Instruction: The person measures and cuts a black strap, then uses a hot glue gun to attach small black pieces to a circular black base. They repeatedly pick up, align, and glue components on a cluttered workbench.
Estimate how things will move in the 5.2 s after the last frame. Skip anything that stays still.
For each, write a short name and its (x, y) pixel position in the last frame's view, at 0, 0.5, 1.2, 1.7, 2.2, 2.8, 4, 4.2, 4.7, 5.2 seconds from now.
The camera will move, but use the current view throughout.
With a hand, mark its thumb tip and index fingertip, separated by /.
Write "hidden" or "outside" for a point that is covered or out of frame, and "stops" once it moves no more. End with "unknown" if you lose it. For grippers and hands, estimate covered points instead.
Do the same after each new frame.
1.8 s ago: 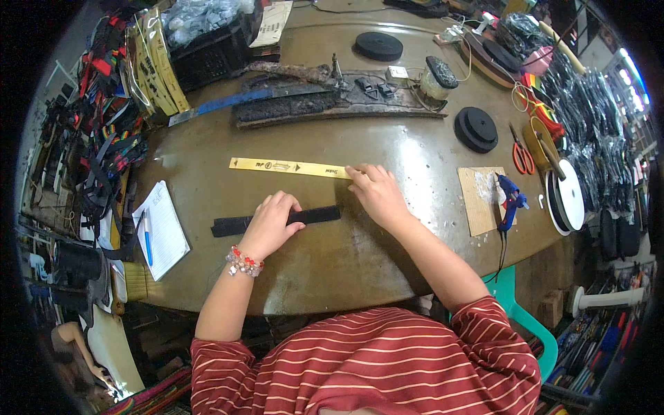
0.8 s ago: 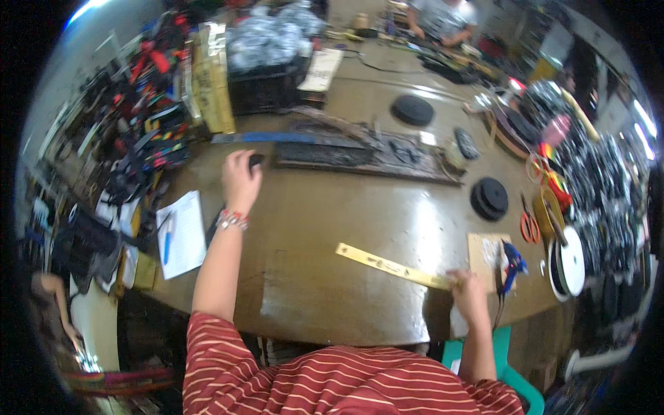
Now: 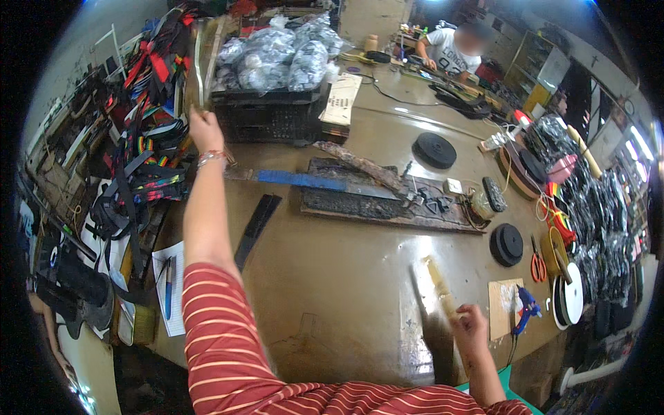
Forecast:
yellow ruler strip: (442, 290) (557, 279) (615, 196) hidden hidden hidden hidden hidden hidden hidden
clear bag of yellow strips: (202, 67) (211, 127) (374, 279) (218, 108) (234, 92) (237, 109) stops
wooden hot-wire cutter board: (392, 201) (392, 201) (392, 201) (392, 201) (392, 201) (392, 201) (384, 242) (383, 241) (398, 249) (398, 249)
small black webbing roll: (509, 243) (509, 243) (509, 243) (509, 243) (509, 243) (511, 244) (520, 245) (514, 243) (496, 269) (421, 334)
large black webbing roll: (501, 248) (501, 248) (501, 248) (501, 248) (501, 248) (506, 254) (524, 255) stops
left hand: (209, 110)/(194, 105) (232, 133)/(174, 101) (349, 328)/(329, 296) (220, 102)/(190, 83) (254, 113)/(230, 93) (285, 209)/(287, 196) (268, 245)/(268, 238) (269, 251)/(269, 242) (357, 302)/(352, 271) (411, 335)/(412, 323)
right hand: (452, 321)/(458, 317) (551, 277)/(545, 265) unknown

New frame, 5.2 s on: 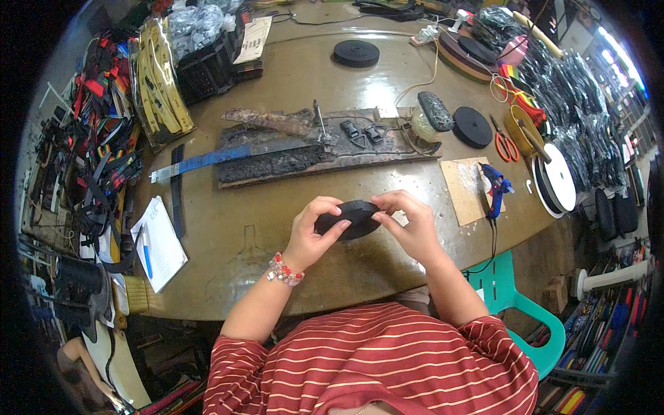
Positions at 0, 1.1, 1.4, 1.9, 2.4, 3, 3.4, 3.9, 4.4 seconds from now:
small black webbing roll: (351, 219) (352, 228) (346, 224) (405, 192) (420, 199) stops
left hand: (346, 225)/(338, 209) (347, 230)/(346, 221) (340, 217)/(339, 210) (271, 212)/(267, 193) (264, 187)/(265, 189) (301, 127)/(294, 129) stops
right hand: (375, 217)/(374, 201) (430, 87)/(430, 87) (426, 103)/(430, 97) (408, 192)/(416, 164) (340, 198)/(340, 162) (345, 119)/(357, 120) (344, 121)/(356, 124) (342, 129)/(355, 131) (342, 128)/(354, 130)

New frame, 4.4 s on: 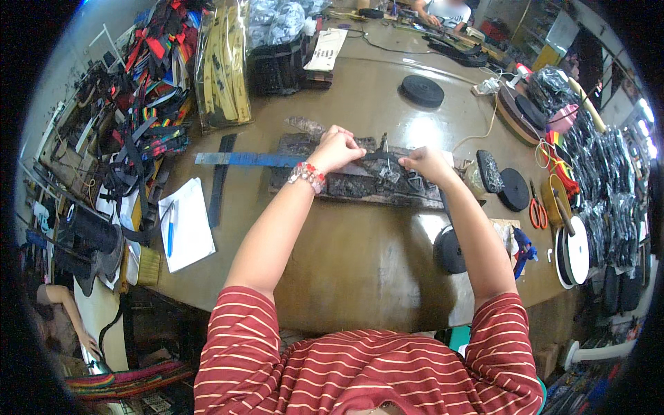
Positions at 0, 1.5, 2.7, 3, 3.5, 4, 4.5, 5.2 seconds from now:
small black webbing roll: (453, 250) (453, 250) (453, 250) (453, 250) (445, 258) (439, 261) (442, 259) (406, 242)
short narrow black strap piece: hidden hidden (363, 157) (355, 161) (340, 167) stops
left hand: (363, 154)/(353, 155) (373, 155)/(367, 155) (349, 157)/(342, 154) (357, 159)/(351, 154) (412, 277)/(402, 274) (423, 242)/(418, 240) (442, 236)/(436, 233) (396, 238)/(398, 232)
right hand: (399, 164)/(409, 168) (413, 154)/(422, 158) (456, 176)/(459, 178) (437, 271)/(433, 260) (442, 281)/(434, 266) (433, 275)/(437, 252) (418, 281)/(428, 253) (495, 169)/(498, 162)

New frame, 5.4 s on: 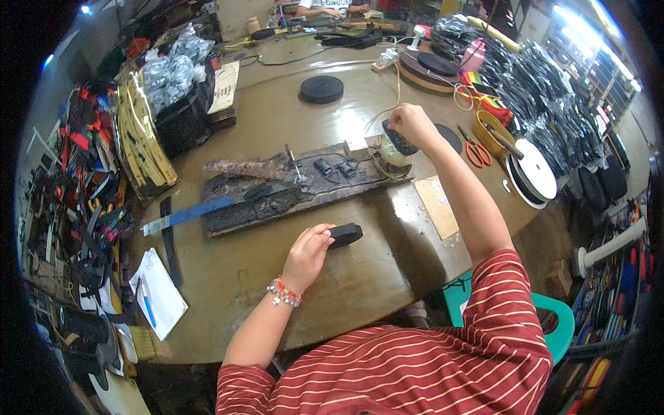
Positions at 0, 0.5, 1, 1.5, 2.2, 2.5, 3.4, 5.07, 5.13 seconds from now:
small black webbing roll: (342, 236) (342, 232) (335, 233) (523, 188) (501, 205) stops
large black webbing roll: (450, 138) (450, 138) (450, 138) (450, 138) (450, 138) (450, 138) (450, 138) (425, 145) (409, 160)
left hand: (331, 241)/(329, 234) (331, 238)/(326, 231) (327, 241)/(323, 233) (313, 241)/(314, 225) (327, 239)/(328, 231) (314, 211)/(320, 201) (273, 225)/(278, 221) (308, 278)/(304, 265) (319, 281)/(306, 260)
right hand: (393, 124)/(394, 123) (374, 174)/(373, 172) (346, 237)/(350, 229) (524, 200)/(528, 196) unknown

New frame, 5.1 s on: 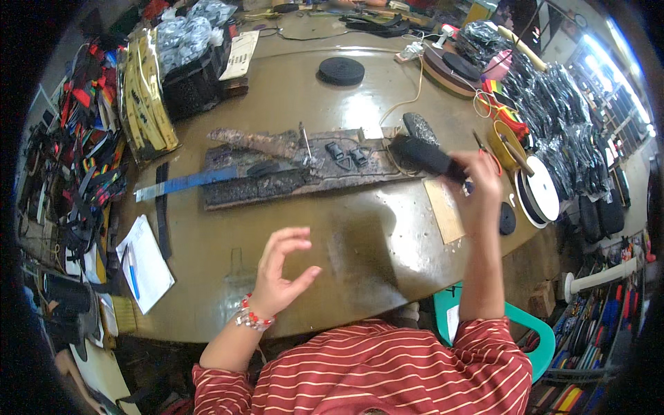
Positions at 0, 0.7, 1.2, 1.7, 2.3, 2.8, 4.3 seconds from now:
large black webbing roll: (427, 159) (352, 245) (354, 234) (354, 240) stops
left hand: (318, 272)/(308, 248) (350, 261)/(366, 249) (363, 276)/(377, 265) (322, 284)/(323, 275) (298, 208)/(303, 215) (299, 147)/(295, 152) (297, 134)/(295, 145)
right hand: (447, 178)/(459, 155) (373, 244)/(375, 237) (439, 126)/(440, 123) (346, 280)/(349, 265) (351, 238)/(352, 230) (332, 148)/(339, 144) (326, 140)/(334, 144)

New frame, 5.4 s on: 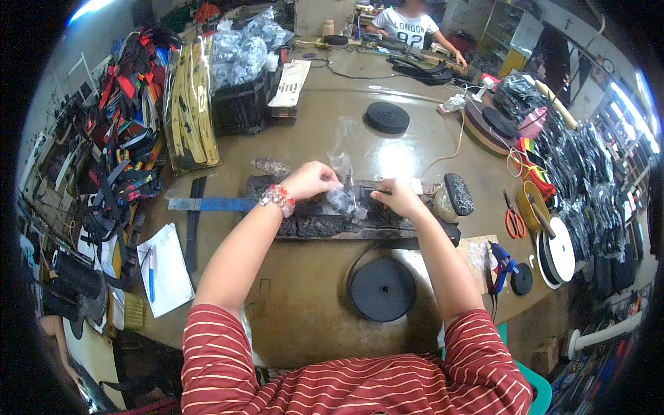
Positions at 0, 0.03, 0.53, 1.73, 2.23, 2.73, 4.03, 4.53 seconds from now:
short wide black strap piece: hidden hidden hidden hidden hidden (331, 193) (272, 276) (272, 276)
left hand: (341, 188)/(335, 187) (340, 185)/(334, 184) (391, 262)/(387, 260) (375, 265)/(367, 253) (340, 186)/(332, 187) (338, 188)/(332, 190) (368, 335)/(361, 322) (334, 266)/(327, 259)
right hand: (372, 196)/(378, 191) (377, 195)/(383, 189) (406, 266)/(407, 263) (383, 281)/(392, 270) (366, 190)/(377, 191) (368, 191)/(375, 189) (363, 284)/(367, 256) (348, 311)/(350, 281)

